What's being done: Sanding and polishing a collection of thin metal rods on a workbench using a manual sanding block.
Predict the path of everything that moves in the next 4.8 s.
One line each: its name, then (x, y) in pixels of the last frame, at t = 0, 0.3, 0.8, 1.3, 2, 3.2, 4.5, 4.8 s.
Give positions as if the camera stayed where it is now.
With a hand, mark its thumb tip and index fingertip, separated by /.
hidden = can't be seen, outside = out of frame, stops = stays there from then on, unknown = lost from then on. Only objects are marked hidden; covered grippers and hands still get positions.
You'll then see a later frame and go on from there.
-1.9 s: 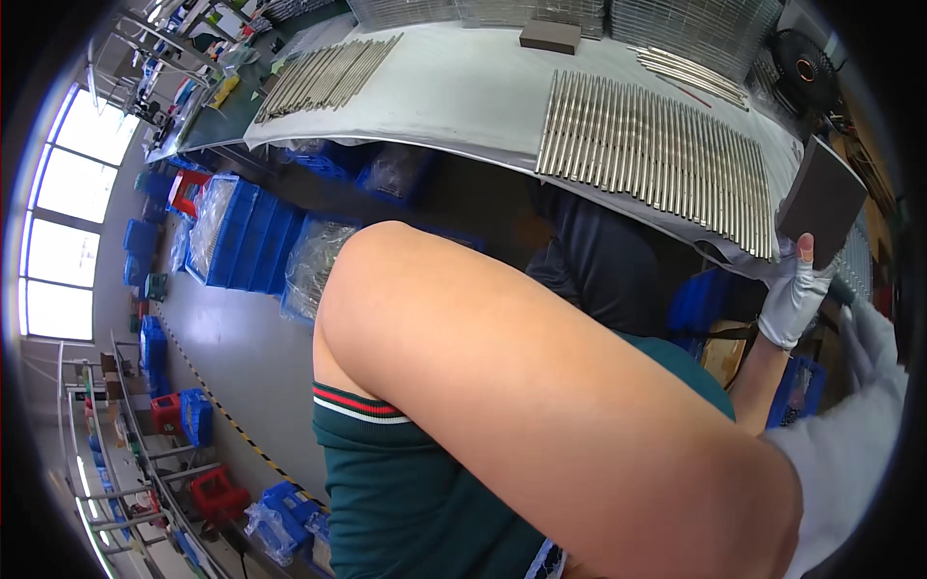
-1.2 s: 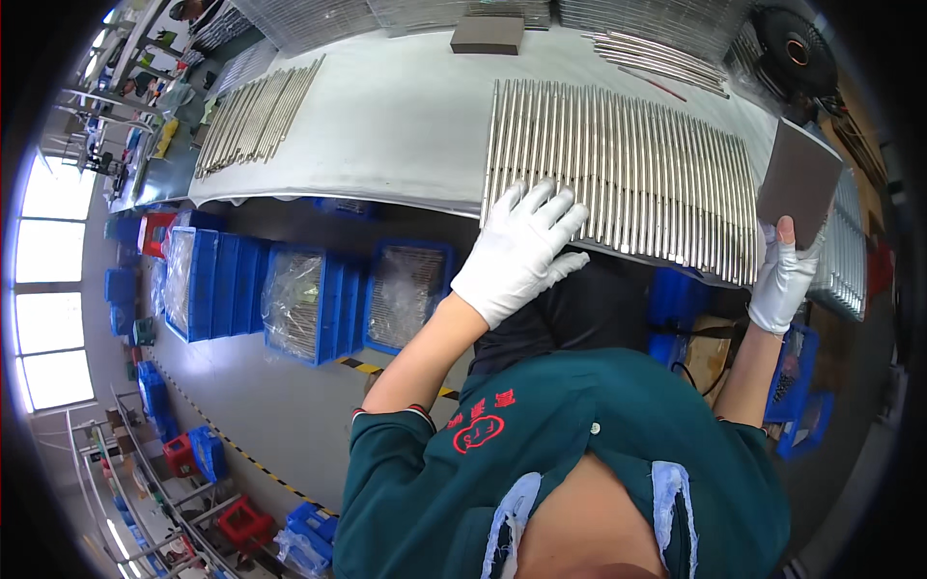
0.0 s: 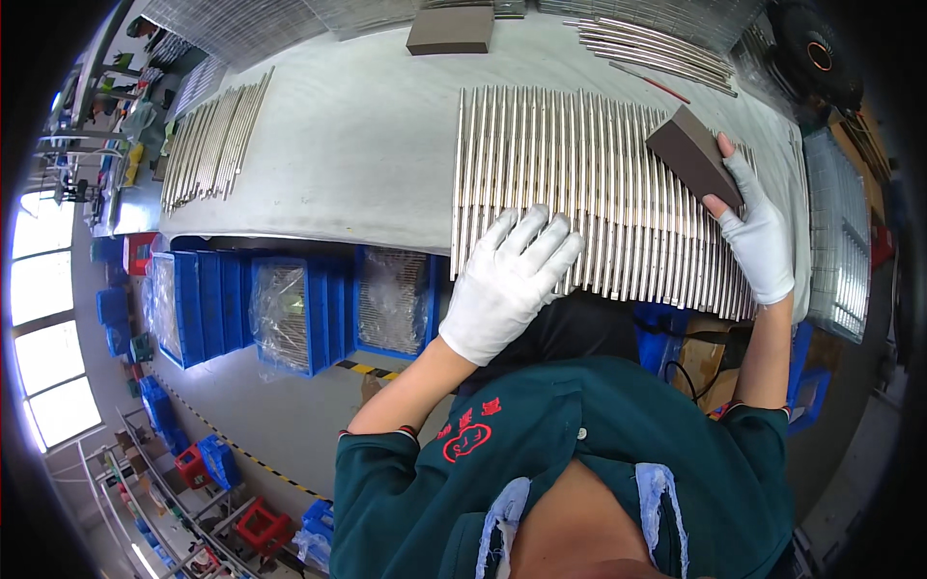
dark sanding block: (695, 159) (642, 144) (603, 142) (602, 145) (584, 147) (703, 139) (667, 163) (577, 82)
left hand: (544, 282)/(574, 236) (573, 305)/(584, 252) (595, 298)/(589, 249) (599, 304)/(594, 251) (583, 311)/(589, 262) (576, 307)/(577, 251) (373, 145)/(439, 110) (389, 138)/(450, 108)
right hand: (706, 201)/(718, 137) (668, 185)/(659, 112) (636, 173)/(603, 110) (637, 179)/(615, 112) (637, 169)/(587, 114) (713, 180)/(726, 116) (686, 180)/(659, 121) (598, 120)/(586, 51)

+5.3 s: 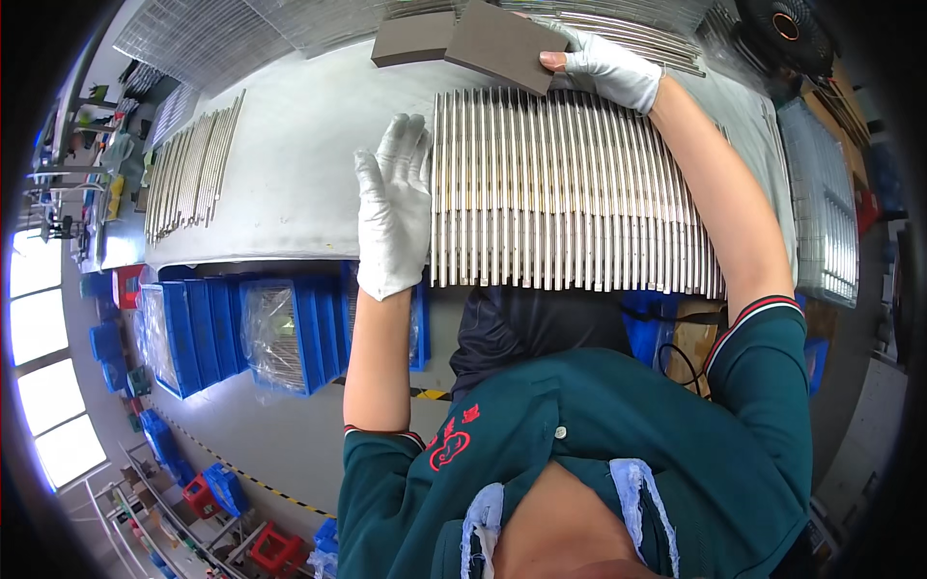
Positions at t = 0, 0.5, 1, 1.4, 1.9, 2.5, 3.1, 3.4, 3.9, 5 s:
dark sanding block: (505, 46) (538, 55) (652, 158) (613, 170) (574, 162) (518, 159) (551, 194) (580, 199) (665, 222) (644, 110)
right hand: (539, 58)/(520, 36) (567, 84)/(550, 22) (682, 188)/(661, 125) (645, 198)/(612, 138) (608, 190)/(571, 132) (567, 180)/(521, 130) (595, 220)/(553, 171) (613, 222)/(575, 169) (695, 249)/(677, 194) (666, 152)/(661, 85)

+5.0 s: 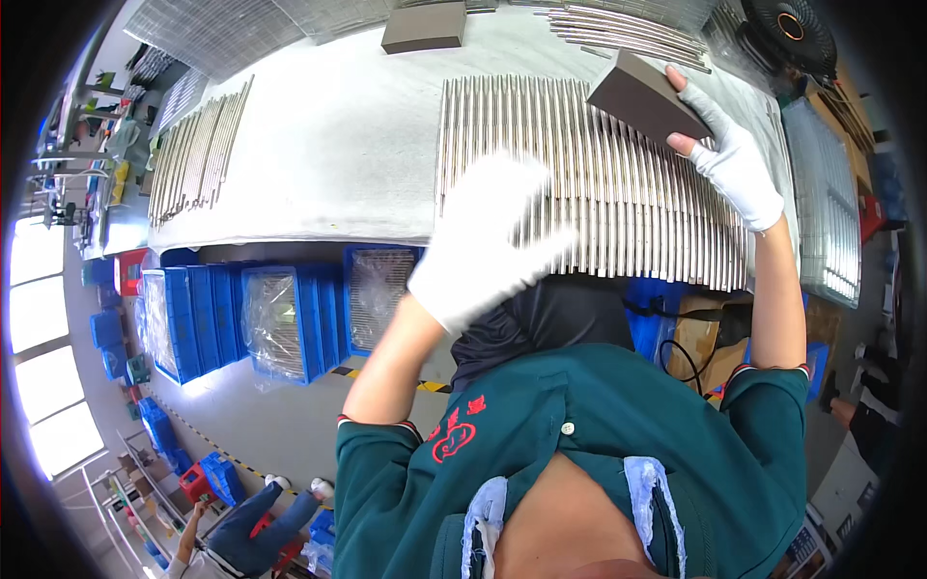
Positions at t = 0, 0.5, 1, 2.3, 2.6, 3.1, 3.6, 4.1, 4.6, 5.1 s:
dark sanding block: (646, 100) (655, 121) (652, 123) (678, 137) (677, 137) (631, 140) (678, 125) (736, 69) stops
left hand: (557, 237)/(529, 167) (570, 268)/(600, 228) (583, 284)/(596, 238) (584, 272)/(603, 216) (580, 272)/(604, 227) (596, 286)/(605, 240) (595, 285)/(604, 236) (599, 293)/(601, 207) (562, 278)/(538, 184) (523, 282)/(474, 177)
right hand: (668, 142)/(663, 75) (674, 163)/(672, 95) (673, 156)/(671, 90) (697, 172)/(694, 109) (695, 174)/(692, 110) (660, 167)/(627, 107) (698, 167)/(693, 101) (731, 94)/(765, 69) (734, 101)/(773, 79) (732, 98)/(771, 76)

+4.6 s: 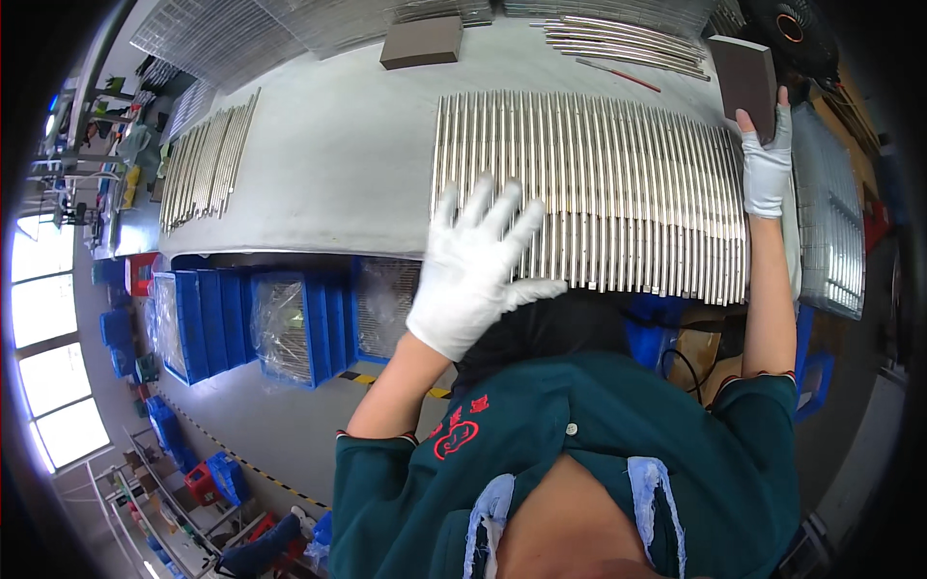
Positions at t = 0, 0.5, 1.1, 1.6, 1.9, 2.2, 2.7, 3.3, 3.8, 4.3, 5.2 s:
dark sanding block: (744, 84) (741, 80) (751, 85) (755, 87) (752, 84) (744, 86) (744, 85) (753, 85) (773, 85) (766, 85) (759, 82)
bunch of steel rods: (462, 171) (458, 172) (462, 173) (443, 172) (461, 174) (437, 179) (393, 185) stops
bunch of steel rods: hidden hidden hidden (523, 180) (523, 180) (523, 180) (520, 174) (505, 175) (484, 176) (442, 184) (442, 184)
left hand: (559, 290)/(536, 198) (521, 293)/(475, 191) (539, 311)/(518, 205) (510, 306)/(476, 206) (536, 318)/(513, 213) (497, 301)/(453, 207) (578, 317)/(572, 209) (557, 314)/(541, 207) (540, 309)/(518, 202) (603, 322)/(618, 222) (594, 331)/(604, 226)
right hand: (736, 110)/(775, 87) (734, 107)/(773, 83) (747, 110)/(781, 92) (750, 112)/(783, 93) (748, 109)/(780, 90) (742, 109)/(775, 86) (739, 107)/(772, 85) (746, 107)/(784, 88) (760, 106)/(802, 102) (754, 106)/(796, 97) (748, 106)/(791, 92)

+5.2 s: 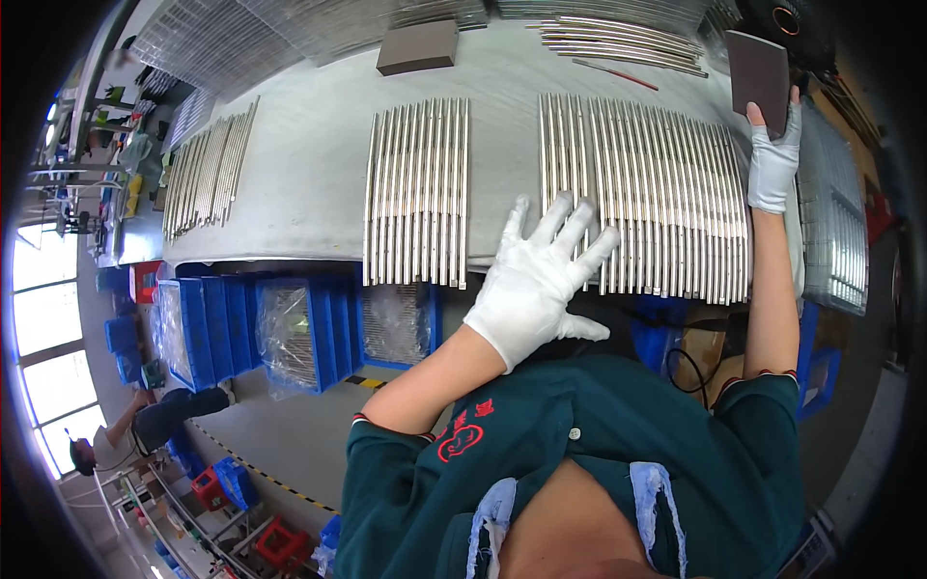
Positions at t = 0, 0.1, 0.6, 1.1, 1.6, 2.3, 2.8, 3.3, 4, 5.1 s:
bunch of steel rods: (566, 182) (550, 181) (480, 184) stops
bunch of steel rods: hidden (624, 194) (614, 180) (577, 181) (597, 181) (526, 177) stops
bunch of steel rods: hidden hidden hidden (660, 198) (660, 198) (649, 185) (619, 188) (648, 187) (590, 179) (575, 156)
left hand: (598, 333)/(607, 227) (578, 331)/(583, 224) (638, 330)/(663, 228) (586, 332)/(603, 226) (612, 335)/(633, 232) (651, 336)/(693, 243) (602, 339)/(632, 238) (648, 343)/(685, 248) (578, 300)/(571, 199) (625, 292)/(627, 199)

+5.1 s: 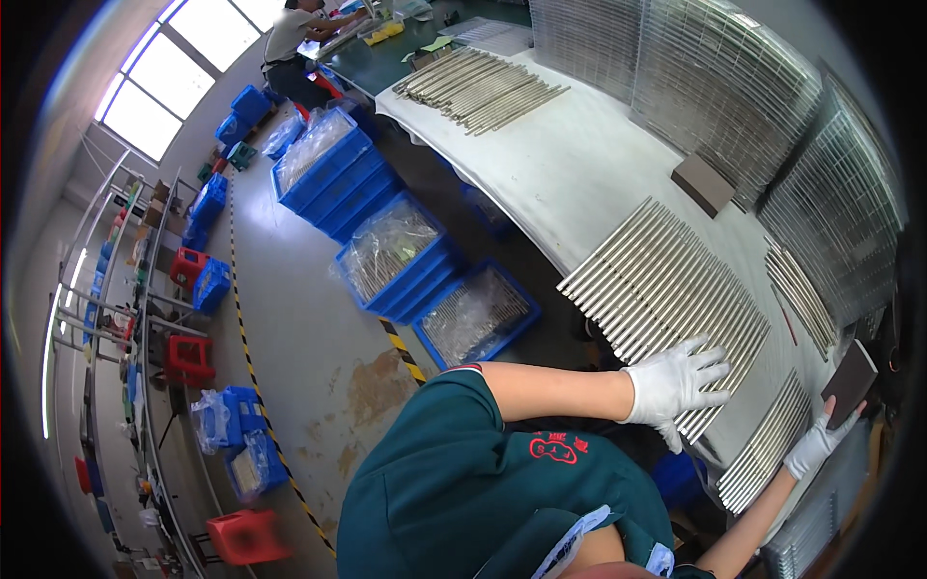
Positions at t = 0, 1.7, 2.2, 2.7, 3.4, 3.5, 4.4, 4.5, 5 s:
dark sanding block: (850, 381) (849, 380) (849, 382) (849, 377) (847, 383) (847, 381) (800, 390) (787, 416) (769, 402)
bunch of steel rods: (731, 336) (731, 336) (731, 336) (731, 336) (723, 362) (724, 362) (713, 367) stops
left hand: (670, 450)/(725, 393) (683, 465)/(731, 415) (683, 464)/(731, 415) (680, 462)/(728, 415) (666, 455)/(720, 412) (666, 458)/(723, 415) (698, 460)/(742, 450) stops
right hand: (838, 397)/(861, 401) (837, 397)/(861, 399) (837, 398)/(862, 400) (836, 396)/(861, 399) (828, 396)/(862, 407) (826, 397)/(860, 408) (791, 417)/(821, 380) (784, 438)/(808, 394) (775, 433)/(789, 391)

